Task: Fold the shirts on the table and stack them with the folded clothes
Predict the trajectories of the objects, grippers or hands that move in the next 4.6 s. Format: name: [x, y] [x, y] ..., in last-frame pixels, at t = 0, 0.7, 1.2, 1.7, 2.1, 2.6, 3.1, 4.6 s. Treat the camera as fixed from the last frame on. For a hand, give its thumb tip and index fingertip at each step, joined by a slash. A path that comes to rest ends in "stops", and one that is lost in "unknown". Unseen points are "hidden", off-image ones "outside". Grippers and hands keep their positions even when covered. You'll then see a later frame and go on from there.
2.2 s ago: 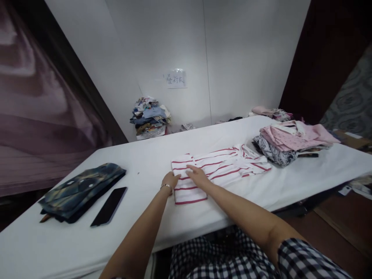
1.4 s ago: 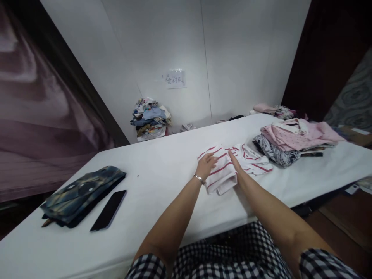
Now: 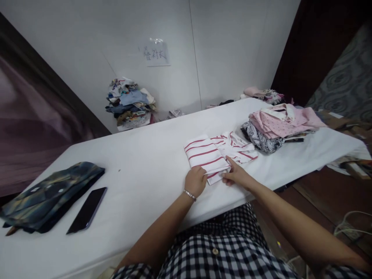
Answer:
white shirt with red stripes: [215, 155] [216, 152] [214, 153] [213, 156] [186, 170] [187, 172] [187, 172] [189, 170]
right hand: [220, 175]/[225, 156] [222, 166]/[223, 157] [217, 156]/[214, 146] [216, 155]/[214, 147] [204, 163]/[197, 158] [206, 139]/[207, 142] [204, 141]/[204, 139] [198, 160]/[193, 153]

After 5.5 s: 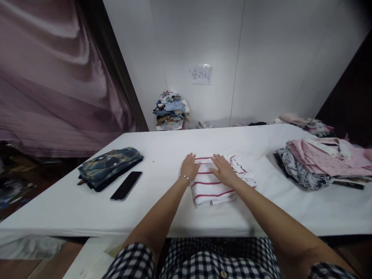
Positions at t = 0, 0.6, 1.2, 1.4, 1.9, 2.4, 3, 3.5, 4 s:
white shirt with red stripes: [215, 180] [217, 178] [217, 178] [216, 178] [224, 140] [223, 185] stops
left hand: [198, 163]/[194, 156] [201, 161]/[197, 157] [217, 163]/[217, 155] [216, 163]/[215, 158] [211, 126]/[212, 124] [201, 194]/[201, 189] [203, 171]/[204, 171] [200, 170]/[197, 167] [210, 171]/[207, 171]
right hand: [212, 170]/[211, 160] [228, 184]/[226, 180] [230, 188]/[227, 192] [219, 185]/[216, 194] [241, 156]/[241, 157] [254, 207]/[247, 200] [246, 193]/[246, 182] [250, 196]/[250, 184] [246, 194]/[252, 179]

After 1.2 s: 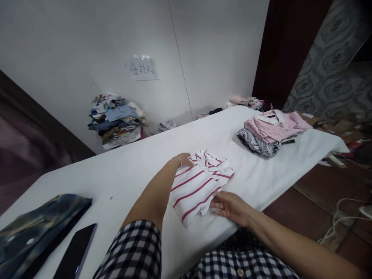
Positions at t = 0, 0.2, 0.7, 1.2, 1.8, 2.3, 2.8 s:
white shirt with red stripes: [199, 183] [198, 184] [192, 143] [207, 189] stops
left hand: [193, 166]/[190, 156] [193, 167]/[190, 161] [172, 131]/[173, 128] [188, 213]/[186, 205] [181, 183]/[183, 183] [178, 183]/[173, 180] [189, 179]/[186, 179]
right hand: [215, 192]/[213, 197] [203, 193]/[204, 203] [214, 155]/[215, 155] [240, 196]/[233, 192] [230, 186]/[226, 174] [234, 187]/[230, 175] [230, 187]/[230, 169]

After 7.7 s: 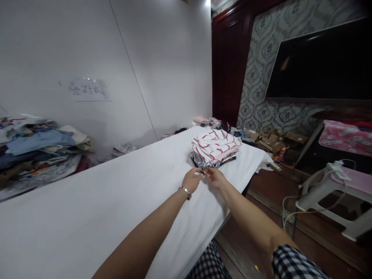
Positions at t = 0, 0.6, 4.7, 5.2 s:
blue and yellow plaid shirt: hidden hidden outside [130, 242]
black and white patterned garment: [203, 164] [207, 161] [196, 173] [196, 173]
left hand: [203, 176]/[202, 172] [209, 162]/[207, 152] unknown

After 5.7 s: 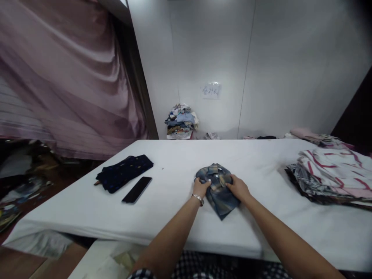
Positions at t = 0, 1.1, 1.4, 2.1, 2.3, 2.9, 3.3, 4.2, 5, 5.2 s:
blue and yellow plaid shirt: [219, 188] [225, 188] [216, 191] [212, 193] [209, 193] [210, 186] [210, 187] [208, 187] [210, 188] [212, 189]
right hand: [226, 184]/[227, 179] [265, 176]/[267, 167] [272, 182]/[275, 174] [236, 177]/[234, 173] [240, 179]/[239, 180] [235, 179]/[231, 177] [255, 196]/[251, 190] [274, 210]/[262, 199] [262, 188]/[263, 186] [258, 177]/[260, 170]

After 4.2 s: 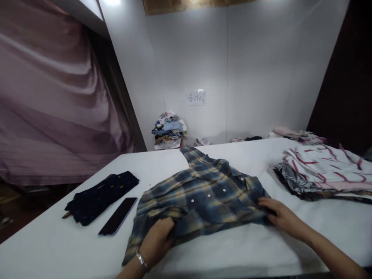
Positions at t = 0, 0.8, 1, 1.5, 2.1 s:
blue and yellow plaid shirt: [201, 200] [204, 199] [206, 201] [205, 203] [214, 176]
left hand: [168, 239]/[176, 230] [178, 180]/[173, 176] [176, 179]/[174, 180] [167, 174]/[165, 177] [202, 182]/[199, 179]
right hand: [270, 216]/[257, 205] [256, 193]/[256, 189] [251, 181]/[251, 173] [233, 162]/[233, 162] [247, 181]/[244, 179]

